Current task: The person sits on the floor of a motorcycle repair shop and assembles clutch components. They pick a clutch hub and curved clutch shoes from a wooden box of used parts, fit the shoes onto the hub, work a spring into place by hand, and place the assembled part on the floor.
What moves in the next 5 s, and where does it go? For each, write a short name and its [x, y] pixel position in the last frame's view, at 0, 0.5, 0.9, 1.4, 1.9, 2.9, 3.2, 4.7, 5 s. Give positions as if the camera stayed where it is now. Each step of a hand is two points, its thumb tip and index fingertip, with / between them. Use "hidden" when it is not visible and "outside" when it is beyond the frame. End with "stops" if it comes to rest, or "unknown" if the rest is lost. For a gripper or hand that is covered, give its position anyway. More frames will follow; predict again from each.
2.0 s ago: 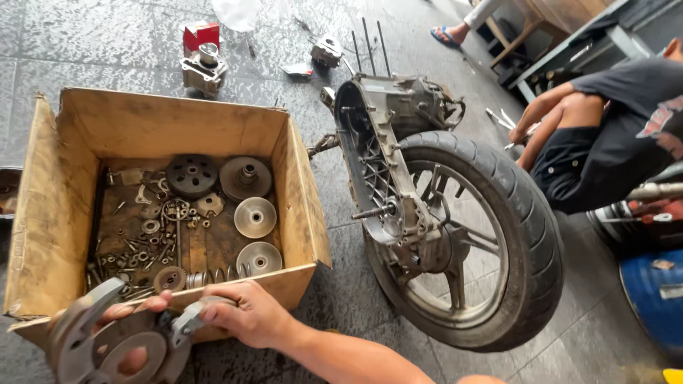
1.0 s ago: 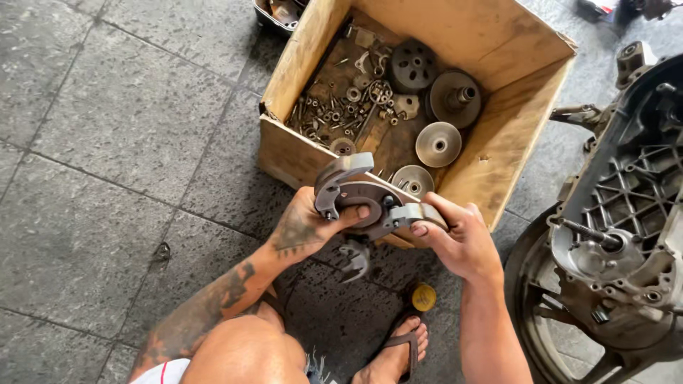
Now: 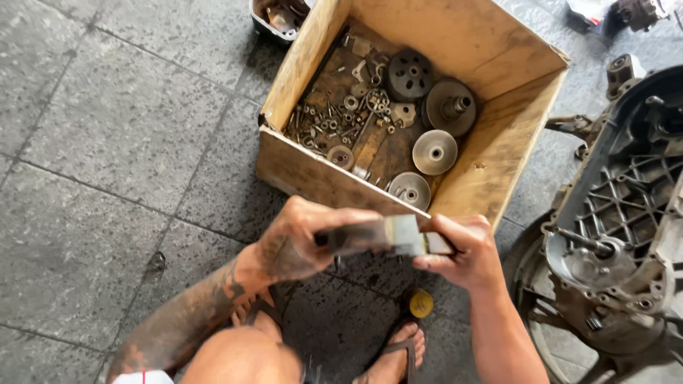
round metal clutch hub with three curved shoes: [376, 237] [374, 218] [380, 233] [359, 198] [367, 217] [365, 210] [345, 225] [365, 236] [367, 238]
left hand: [347, 242]/[374, 226] [361, 229]/[369, 208] [354, 236]/[375, 217] [358, 197]/[359, 189] [368, 208]/[370, 200] [291, 178]/[335, 150] [331, 179]/[359, 166] [321, 200]/[375, 195] [322, 192]/[374, 192]
right hand: [404, 270]/[419, 241] [421, 243]/[420, 225] [414, 259]/[422, 235] [457, 222]/[423, 184] [443, 221]/[417, 188] [398, 213]/[407, 187] [383, 216]/[367, 195] [432, 222]/[403, 200] [428, 223]/[405, 200]

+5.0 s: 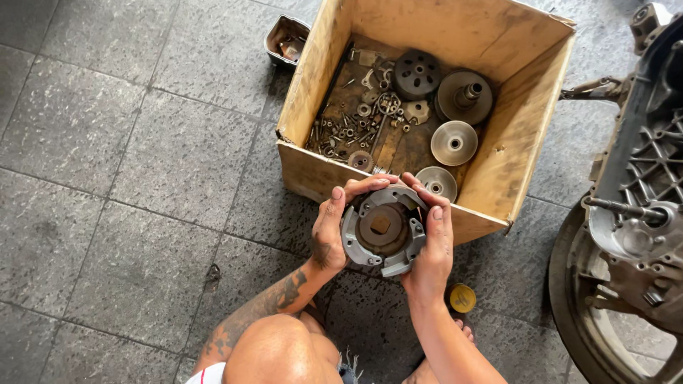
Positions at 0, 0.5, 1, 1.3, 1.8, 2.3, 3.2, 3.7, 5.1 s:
round metal clutch hub with three curved shoes: [382, 228] [385, 233] [387, 236] [389, 228] [366, 220] [367, 225] [365, 278] [361, 284] [369, 277]
left hand: [332, 189]/[383, 185] [341, 202]/[388, 188] [342, 198]/[388, 190] [368, 204]/[380, 177] [331, 201]/[348, 192] [357, 212]/[360, 191] [374, 265]/[375, 257] [372, 276]/[375, 269] [376, 263]/[378, 256]
right hand: [439, 207]/[417, 189] [475, 226]/[432, 199] [468, 216]/[437, 213] [428, 209]/[435, 189] [377, 230]/[389, 195] [384, 218]/[390, 182] [383, 256]/[396, 243] [387, 271]/[397, 254] [384, 256]/[386, 240]

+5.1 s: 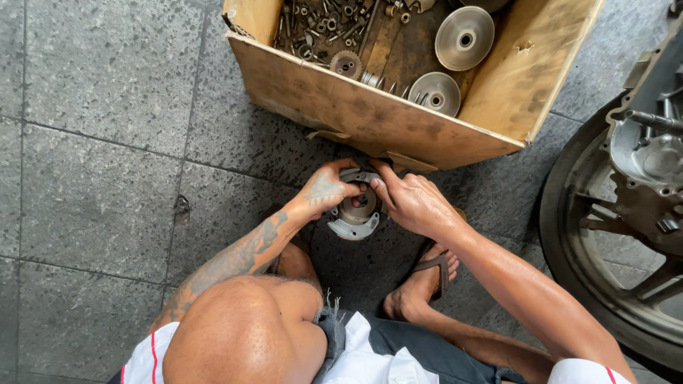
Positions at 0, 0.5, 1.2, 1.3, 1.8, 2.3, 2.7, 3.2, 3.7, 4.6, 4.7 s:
round metal clutch hub with three curved shoes: [355, 204] [366, 174] [369, 179] [374, 170] [366, 120] [372, 117] [380, 114] [359, 97] [347, 148] [332, 170] [333, 159]
left hand: [364, 188]/[365, 180] [372, 154]/[371, 145] [374, 158]/[368, 147] [372, 146]/[366, 137] [350, 121]/[342, 88] [367, 112]/[357, 75] [362, 112]/[360, 91] [341, 101]/[333, 84] [337, 104]/[352, 89] [323, 157]/[349, 127] [315, 157]/[344, 121]
right hand: [373, 182]/[375, 163] [419, 118]/[376, 111] [430, 128]/[385, 118] [446, 117]/[396, 102] [386, 121]/[396, 86] [396, 108]/[407, 81] [418, 111]/[422, 80] [353, 170]/[371, 122] [401, 186]/[393, 149] [384, 176]/[383, 134] [369, 171]/[382, 130]

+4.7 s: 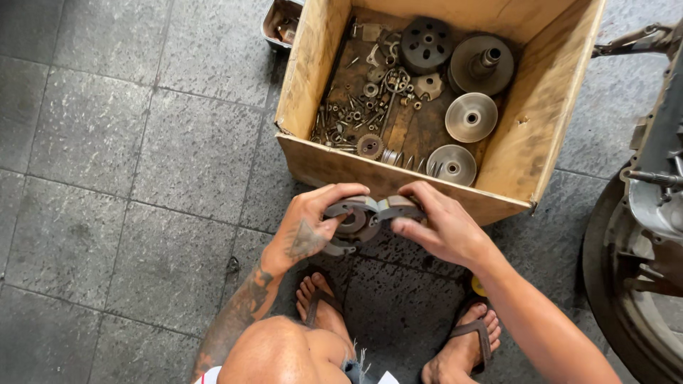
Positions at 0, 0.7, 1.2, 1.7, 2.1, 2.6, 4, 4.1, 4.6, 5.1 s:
round metal clutch hub with three curved shoes: [357, 222] [355, 232] [352, 217] [358, 214] [353, 213] [354, 223] [405, 214] [404, 215] [411, 212] [407, 252]
left hand: [342, 221]/[365, 190] [353, 219]/[367, 196] [351, 208]/[361, 183] [353, 201]/[354, 174] [350, 196]/[349, 170] [352, 203]/[354, 180] [387, 210]/[399, 205] [386, 209]/[397, 201] [359, 193]/[385, 163] [377, 218]/[404, 193]
right hand: [389, 232]/[399, 197] [385, 219]/[399, 219] [384, 204]/[390, 210] [395, 196]/[392, 210] [389, 199]/[395, 209] [433, 164]/[422, 185] [479, 159]/[439, 201] [476, 160]/[436, 201] [508, 198]/[451, 168] [475, 228]/[448, 223]

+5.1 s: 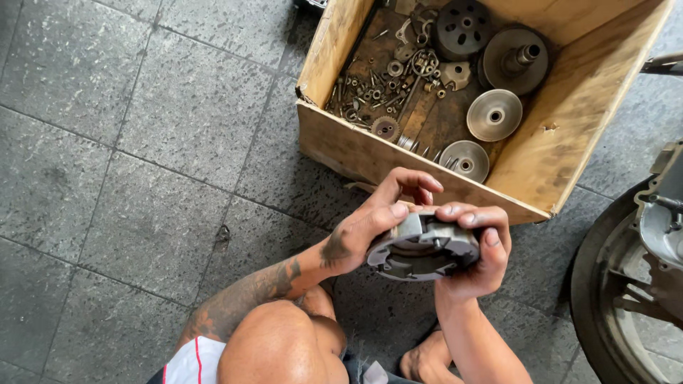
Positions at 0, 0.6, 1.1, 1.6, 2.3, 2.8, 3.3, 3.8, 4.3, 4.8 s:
round metal clutch hub with three curved shoes: [422, 247] [407, 257] [411, 228] [384, 206] [379, 209] [371, 205] [378, 212] [383, 238] [372, 224] [377, 236]
left hand: [399, 209]/[428, 186] [404, 204]/[442, 199] [383, 177]/[429, 166] [356, 165]/[386, 159] [357, 166]/[372, 161] [328, 158]/[378, 157] [345, 172]/[373, 165] [328, 219]/[385, 188] [321, 211]/[363, 164] [338, 204]/[383, 193]
right hand: [496, 233]/[467, 223] [460, 227]/[437, 223] [476, 180]/[459, 173] [397, 243]/[386, 167] [387, 207]/[372, 172] [471, 207]/[434, 174] [440, 213]/[400, 168] [446, 235]/[399, 189] [430, 218]/[377, 178] [436, 217]/[389, 207]

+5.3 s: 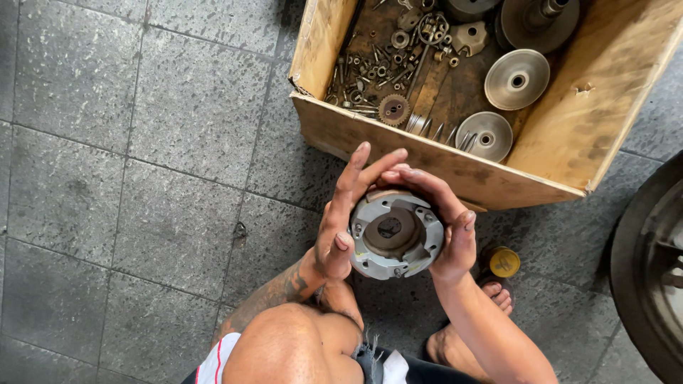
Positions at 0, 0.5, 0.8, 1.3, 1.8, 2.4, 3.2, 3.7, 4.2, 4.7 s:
round metal clutch hub with three curved shoes: [393, 233] [389, 239] [389, 246] [388, 217] [378, 211] [393, 208] [369, 199] [387, 201] [415, 212] [447, 208]
left hand: [341, 241]/[364, 146] [350, 218]/[398, 181] [347, 220]/[400, 190] [330, 160]/[386, 152] [334, 159]/[372, 158] [358, 192]/[387, 161] [352, 190]/[367, 152] [347, 211]/[366, 149] [360, 237]/[365, 157] [350, 218]/[365, 154]
right hand: [477, 217]/[409, 173] [438, 206]/[393, 196] [445, 213]/[399, 203] [455, 185]/[394, 179] [386, 240]/[365, 180] [374, 247]/[393, 177] [357, 224]/[371, 162] [401, 239]/[396, 161] [466, 253]/[447, 170] [525, 234]/[487, 156]

